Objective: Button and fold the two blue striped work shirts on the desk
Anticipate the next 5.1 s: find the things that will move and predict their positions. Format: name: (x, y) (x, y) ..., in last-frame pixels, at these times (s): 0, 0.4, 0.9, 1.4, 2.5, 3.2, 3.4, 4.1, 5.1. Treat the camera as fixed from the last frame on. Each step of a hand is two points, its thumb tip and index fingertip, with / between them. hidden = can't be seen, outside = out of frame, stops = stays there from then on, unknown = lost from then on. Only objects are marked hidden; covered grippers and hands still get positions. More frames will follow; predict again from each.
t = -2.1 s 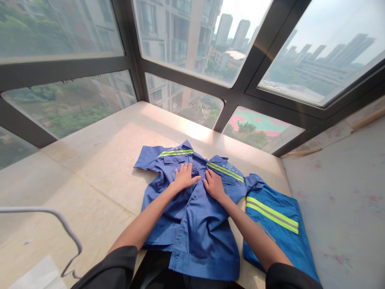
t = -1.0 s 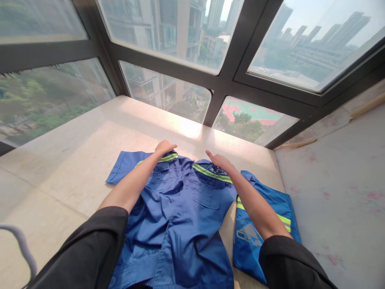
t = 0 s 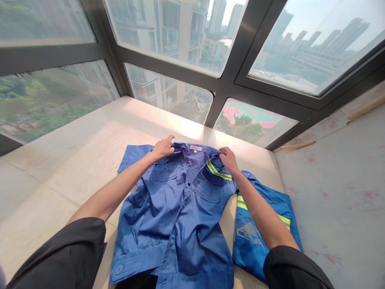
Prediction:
purple-blue striped short-sleeve work shirt: (179, 207) (180, 203) (179, 205) (182, 201) (179, 205) (181, 202) (179, 206) (173, 211) (169, 205)
left hand: (173, 148)/(174, 142) (177, 140)/(177, 141) (177, 152)/(177, 150) (180, 140)/(178, 142) (174, 194)/(176, 194) (156, 243)/(162, 234) (139, 252)/(151, 246) (111, 260)/(100, 249) (90, 261)/(80, 257)
right hand: (221, 155)/(217, 151) (211, 151)/(211, 157) (213, 162)/(212, 161) (215, 153)/(216, 149) (179, 230)/(174, 211) (203, 219)/(203, 203) (204, 217)/(203, 204) (186, 191)/(179, 178) (178, 145)/(178, 140)

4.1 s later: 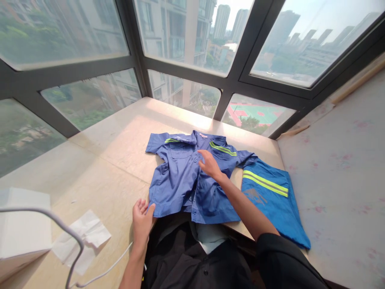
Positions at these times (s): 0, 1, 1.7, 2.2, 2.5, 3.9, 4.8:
purple-blue striped short-sleeve work shirt: (192, 174) (188, 175) (190, 174) (196, 159) stops
left hand: (151, 202)/(142, 197) (138, 201)/(130, 200) (185, 208)/(186, 192) (188, 181)/(188, 173) (181, 190)/(185, 182) (200, 198)/(201, 201) (198, 196)/(202, 195)
right hand: (202, 161)/(196, 151) (192, 133)/(192, 129) (207, 170)/(210, 161) (213, 159)/(216, 155) (203, 177)/(203, 166) (220, 181)/(216, 178) (210, 189)/(207, 189)

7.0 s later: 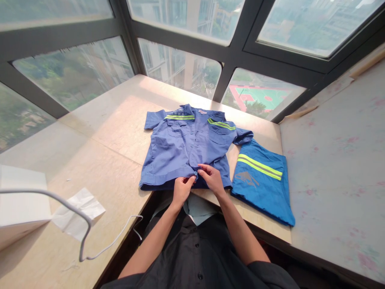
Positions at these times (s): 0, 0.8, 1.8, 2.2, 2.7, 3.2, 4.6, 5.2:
left hand: (195, 176)/(196, 178) (194, 176)/(195, 180) (195, 178)/(195, 181) (193, 181)/(190, 184) (197, 178)/(194, 174) (192, 176)/(193, 174) (193, 179)/(193, 184) (171, 176)/(167, 167)
right hand: (199, 171)/(197, 166) (198, 174)/(195, 170) (196, 176)/(196, 176) (198, 175)/(199, 177) (196, 174)/(197, 177) (196, 175)/(195, 176) (200, 172)/(201, 174) (208, 191)/(209, 172)

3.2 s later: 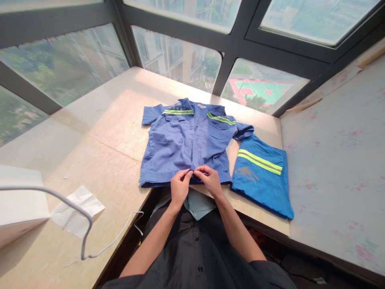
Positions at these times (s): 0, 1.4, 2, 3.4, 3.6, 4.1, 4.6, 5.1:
purple-blue striped short-sleeve work shirt: (190, 142) (189, 143) (189, 144) (185, 147) stops
left hand: (191, 172)/(192, 170) (193, 175)/(193, 179) (170, 172)/(166, 163) (141, 170)/(134, 168) (131, 168)/(131, 168) (132, 170)/(126, 164) (181, 163)/(184, 162) (181, 162)/(183, 162)
right hand: (195, 171)/(195, 172) (200, 168)/(200, 170) (208, 186)/(209, 168) (189, 164)/(189, 152) (194, 162)/(194, 152) (198, 165)/(197, 156) (191, 158)/(183, 156) (189, 159)/(186, 160)

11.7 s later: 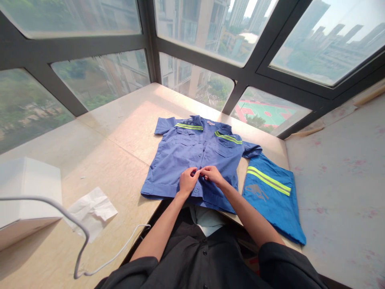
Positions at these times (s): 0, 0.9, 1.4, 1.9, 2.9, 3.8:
left hand: (198, 171)/(198, 170) (194, 177)/(195, 170) (194, 185)/(192, 172) (194, 186)/(192, 172) (195, 195)/(198, 176) (184, 204)/(186, 207)
right hand: (199, 171)/(201, 174) (202, 173)/(203, 167) (211, 188)/(215, 173) (211, 187)/(215, 174) (204, 199)/(200, 194) (207, 169)/(202, 163)

